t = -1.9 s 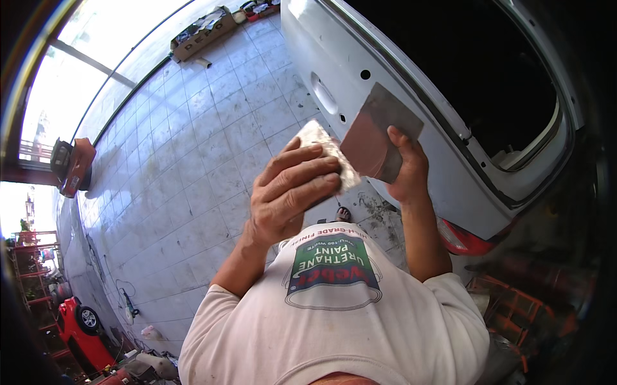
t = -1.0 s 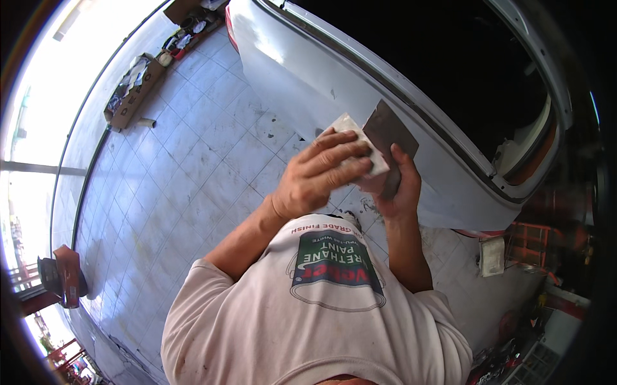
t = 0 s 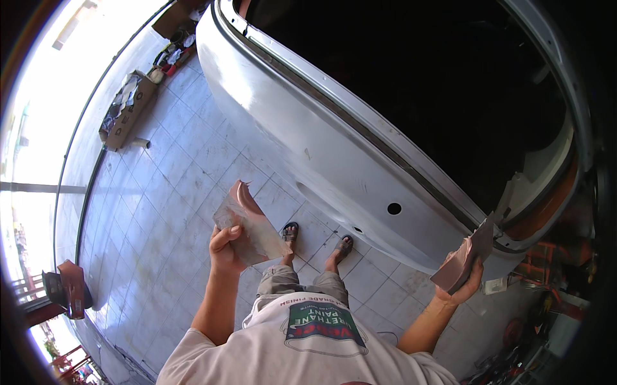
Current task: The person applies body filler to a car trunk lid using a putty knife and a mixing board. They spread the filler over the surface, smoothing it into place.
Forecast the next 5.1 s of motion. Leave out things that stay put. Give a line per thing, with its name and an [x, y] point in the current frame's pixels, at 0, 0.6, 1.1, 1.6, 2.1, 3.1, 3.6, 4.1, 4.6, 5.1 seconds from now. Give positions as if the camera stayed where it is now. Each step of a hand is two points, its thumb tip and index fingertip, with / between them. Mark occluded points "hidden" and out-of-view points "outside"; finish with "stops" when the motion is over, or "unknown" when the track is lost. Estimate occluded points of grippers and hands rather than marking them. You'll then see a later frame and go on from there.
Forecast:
metal putty knife blade: [250, 227] [282, 172] [291, 132] [286, 124] [289, 103] [255, 104] [340, 155] [282, 92] [257, 93] [346, 155]
metal mixing board with pink filler: [466, 256] [455, 263] [449, 285] [449, 290] [474, 272] [487, 225] [486, 240] [492, 246] [470, 232] [451, 227]
left hand: [231, 230]/[240, 209] [275, 184]/[291, 163] [277, 143]/[308, 135] [270, 135]/[301, 128] [276, 113]/[298, 89] [249, 114]/[263, 91] [318, 168]/[347, 146] [273, 108]/[289, 79] [247, 103]/[266, 76] [329, 169]/[354, 141]
right hand: [480, 259]/[475, 237] [473, 268]/[463, 240] [464, 291]/[459, 263] [464, 299]/[461, 268] [489, 279]/[483, 252] [502, 229]/[493, 207] [500, 246]/[491, 220] [508, 246]/[496, 217] [490, 236]/[475, 208] [479, 224]/[459, 202]

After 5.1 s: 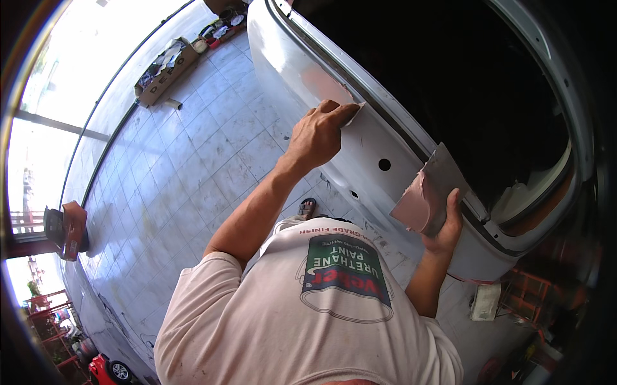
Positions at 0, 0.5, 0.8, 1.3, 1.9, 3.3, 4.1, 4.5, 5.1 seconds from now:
metal putty knife blade: [347, 116] [308, 151] [296, 72] [283, 86] [310, 103] [316, 78] [324, 80] [325, 90] [302, 87]
metal mixing board with pink filler: [430, 192] [408, 186] [429, 198] [434, 205] [430, 226] [416, 213] [407, 209] stops
left hand: [333, 124]/[355, 106] [304, 160]/[323, 146] [285, 81]/[297, 64] [280, 76]/[283, 69] [313, 93]/[316, 82] [304, 67]/[324, 71] [311, 68]/[333, 78] [311, 76]/[332, 91] [298, 87]/[319, 90]
right hand: [455, 191]/[440, 172] [430, 196]/[404, 160] [444, 209]/[431, 174] [448, 219]/[439, 183] [442, 241]/[438, 204] [426, 218]/[433, 203] [415, 215]/[422, 196] stops

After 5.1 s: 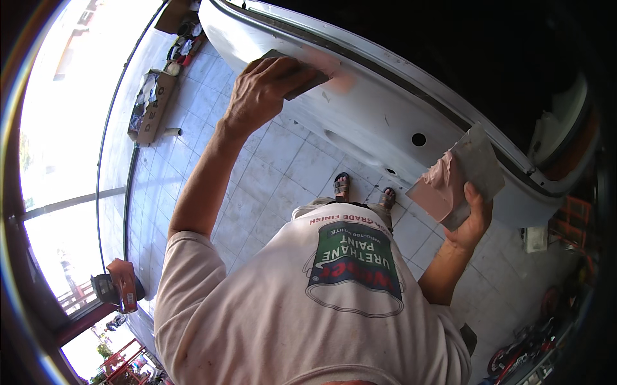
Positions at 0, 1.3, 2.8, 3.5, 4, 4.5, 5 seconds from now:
metal putty knife blade: [294, 75] [350, 181] [247, 84] [267, 52] [319, 108] [429, 224] [452, 320]
metal mixing board with pink filler: [457, 178] [397, 133] [438, 148] [485, 191] [495, 172] [448, 198] [447, 268]
left hand: [290, 77]/[315, 72] [358, 232]/[378, 203] [246, 96]/[253, 80] [262, 59]/[277, 50] [310, 111]/[333, 101] [436, 236]/[443, 226] [450, 325]/[460, 323]
right hand: [470, 187]/[470, 157] [400, 150]/[380, 128] [457, 156]/[438, 123] [501, 201]/[492, 171] [519, 178]/[502, 150] [451, 208]/[436, 196] [455, 261]/[443, 264]

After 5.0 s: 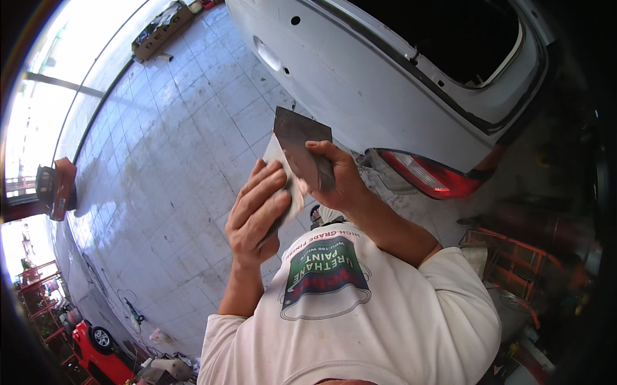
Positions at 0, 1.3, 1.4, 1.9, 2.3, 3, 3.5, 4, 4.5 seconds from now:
metal putty knife blade: [280, 185] [419, 130] [430, 151] [395, 112] [451, 165] [426, 157] [445, 155] [385, 117] [464, 160]
metal mixing board with pink filler: [304, 149] [506, 191] [512, 194] [517, 185] [505, 154] [518, 133] [514, 132] [516, 125] [517, 126]
left hand: [283, 209]/[288, 191] [409, 149]/[422, 124] [426, 164]/[435, 140] [392, 120]/[397, 101] [443, 181]/[452, 157] [429, 164]/[423, 144] [444, 166]/[442, 143] [389, 128]/[381, 101] [463, 169]/[461, 149]
right hand: [313, 140]/[299, 141] [519, 186]/[505, 179] [525, 189]/[510, 181] [529, 179]/[512, 172] [520, 147]/[501, 143] [528, 123]/[509, 125] [523, 124]/[506, 123] [526, 116]/[506, 113] [525, 116]/[507, 118]

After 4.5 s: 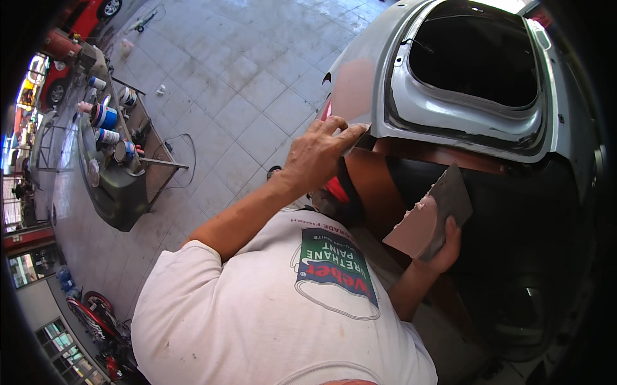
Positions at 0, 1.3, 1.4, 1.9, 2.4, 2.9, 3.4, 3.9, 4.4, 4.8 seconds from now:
metal putty knife blade: [353, 138] [341, 58] [347, 49] [358, 114] [340, 204] [345, 49] [328, 113] [283, 149] [285, 95] [327, 85]
metal mixing board with pink filler: [431, 216] [431, 232] [429, 234] [420, 229] [388, 167] [379, 215] [357, 229] [346, 178] [333, 183] [350, 205]
left hand: [343, 144]/[362, 123] [330, 59]/[351, 51] [342, 51]/[359, 45] [350, 116]/[368, 105] [326, 220]/[357, 210] [328, 56]/[352, 48] [329, 126]/[348, 117] [277, 161]/[294, 164] [279, 105]/[297, 86] [308, 95]/[334, 87]
right hand: [451, 222]/[432, 194] [453, 241]/[434, 210] [451, 243]/[434, 212] [440, 239]/[427, 213] [387, 196]/[374, 171] [391, 230]/[387, 206] [363, 244]/[366, 224] [357, 181]/[368, 176] [340, 193]/[345, 184] [353, 220]/[365, 194]

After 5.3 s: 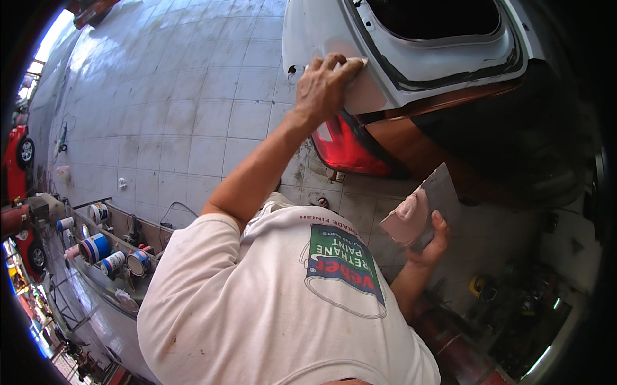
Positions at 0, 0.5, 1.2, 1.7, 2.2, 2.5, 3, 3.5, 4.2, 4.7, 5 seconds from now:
metal putty knife blade: [345, 69] [371, 130] [319, 43] [331, 125] [282, 124] [294, 162] [312, 34] [300, 49] [289, 78] [281, 106] [290, 45]
metal mixing board with pink filler: [421, 208] [408, 170] [423, 210] [420, 180] [370, 146] [402, 150] [379, 205] [371, 217] [352, 170] [331, 156] [359, 146]
left hand: [342, 79]/[362, 62] [357, 159]/[385, 140] [304, 54]/[326, 39] [318, 134]/[340, 118] [272, 150]/[291, 134] [283, 162]/[298, 155] [298, 38]/[315, 32] [298, 58]/[315, 55] [289, 78]/[306, 72] [272, 106]/[291, 107] [292, 56]/[307, 42]
right hand: [438, 216]/[426, 195] [423, 175]/[409, 159] [441, 216]/[423, 192] [437, 182]/[419, 167] [381, 148]/[383, 129] [411, 155]/[412, 140] [389, 212]/[393, 196] [381, 231]/[389, 213] [365, 178]/[362, 162] [362, 165]/[341, 130] [360, 153]/[372, 143]

